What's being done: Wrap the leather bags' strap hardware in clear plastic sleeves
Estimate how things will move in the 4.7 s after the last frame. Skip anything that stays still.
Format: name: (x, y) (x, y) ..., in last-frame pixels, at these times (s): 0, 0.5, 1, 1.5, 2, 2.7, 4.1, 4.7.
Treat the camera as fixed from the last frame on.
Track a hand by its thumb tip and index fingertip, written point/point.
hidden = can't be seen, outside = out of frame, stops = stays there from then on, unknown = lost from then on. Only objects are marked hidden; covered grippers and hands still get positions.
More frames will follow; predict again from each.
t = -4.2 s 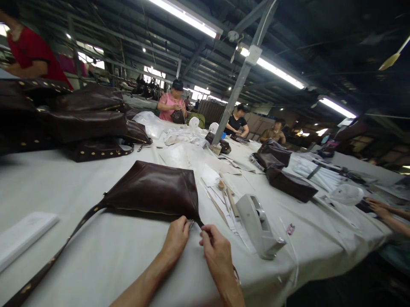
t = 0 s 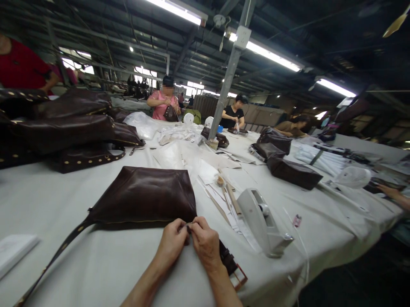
piece of clear tape: hidden hidden (282, 235) (290, 247) (208, 236) (191, 226) hidden hidden
left hand: (189, 227)/(188, 234) (189, 226)/(188, 234) (188, 226)/(189, 234) (189, 225)/(189, 232) (185, 231)/(190, 232) (185, 230)/(190, 233) (189, 231)/(194, 231) (188, 230)/(189, 225)
right hand: (193, 226)/(188, 230) (215, 217)/(209, 217) (283, 214)/(285, 217) (296, 248)/(297, 255) (212, 237)/(214, 241) (192, 224)/(193, 232) (192, 228)/(196, 231) (188, 216)/(191, 225)

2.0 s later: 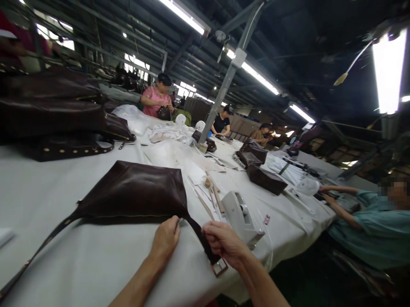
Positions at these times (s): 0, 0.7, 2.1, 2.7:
piece of clear tape: (201, 229) (183, 221) hidden hidden
right hand: (205, 229)/(205, 233) (184, 220)/(185, 227) (184, 223)/(187, 226) (180, 212)/(183, 220)

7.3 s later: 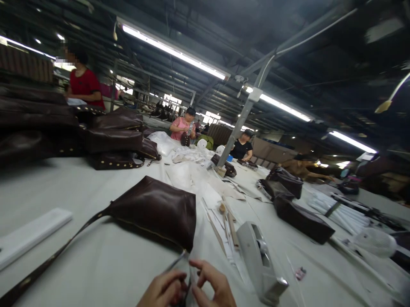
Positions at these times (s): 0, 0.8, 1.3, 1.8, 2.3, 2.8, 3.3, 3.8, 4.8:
dark brown leather bag with studded strap and buckle: (160, 211) (160, 211) (160, 211) (160, 211) (160, 218) (161, 222) (162, 222) (161, 226) (161, 220)
long clear plastic sleeve: (186, 286) outside outside outside outside outside outside outside outside
long clear plastic sleeve: hidden (184, 291) (229, 247) (224, 283) stops
left hand: (180, 272)/(188, 283) outside outside outside outside outside outside outside outside
right hand: (198, 285)/(195, 289) outside (228, 255)/(231, 263) (186, 276)/(194, 261) outside outside outside outside outside

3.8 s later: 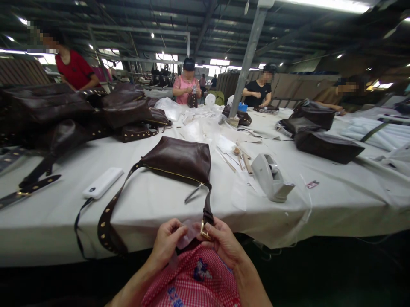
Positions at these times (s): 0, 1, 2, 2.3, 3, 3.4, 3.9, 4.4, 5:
long clear plastic sleeve: (181, 240) (189, 244) (191, 245) (192, 243) (192, 239) (192, 239) (192, 241) (186, 239) (190, 240)
left hand: (187, 229)/(181, 237) (191, 233)/(187, 241) (196, 230)/(193, 237) (197, 230)/(195, 235) (198, 228)/(198, 229) (201, 230)/(197, 210) (194, 231)/(194, 203) (198, 232)/(197, 228) (201, 229)/(205, 225)
right hand: (204, 225)/(201, 221) (199, 222)/(201, 215) (200, 221)/(196, 219) (201, 220)/(197, 217) (204, 208)/(206, 215) (204, 209)/(207, 216) (205, 210)/(206, 214) stops

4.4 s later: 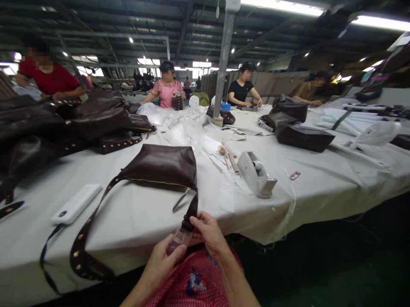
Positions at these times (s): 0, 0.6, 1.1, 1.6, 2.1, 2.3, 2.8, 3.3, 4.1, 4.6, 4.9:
long clear plastic sleeve: (173, 256) (176, 257) (176, 258) (173, 262) (176, 265) (175, 265) (176, 264) (173, 264) (180, 243) (174, 264) (176, 264)
left hand: (185, 246)/(185, 241) (188, 242)/(193, 236) (187, 241)/(190, 239) (188, 238)/(188, 242) (191, 242)/(187, 234) (189, 245)/(188, 243) (188, 242)/(189, 237) (185, 236)/(185, 234) (188, 236)/(189, 233) (189, 231)/(189, 234) (189, 228)/(189, 232)

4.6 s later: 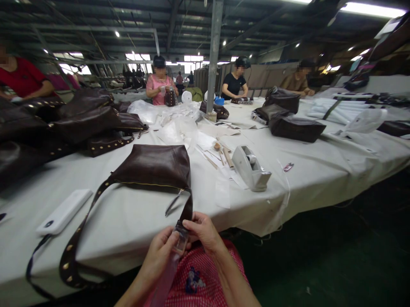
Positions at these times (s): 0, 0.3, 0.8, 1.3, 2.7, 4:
left hand: (183, 232)/(184, 235) (183, 229)/(184, 234) (182, 226)/(179, 225) (184, 225)/(181, 229) (180, 232)/(185, 237) (180, 245)/(182, 251)

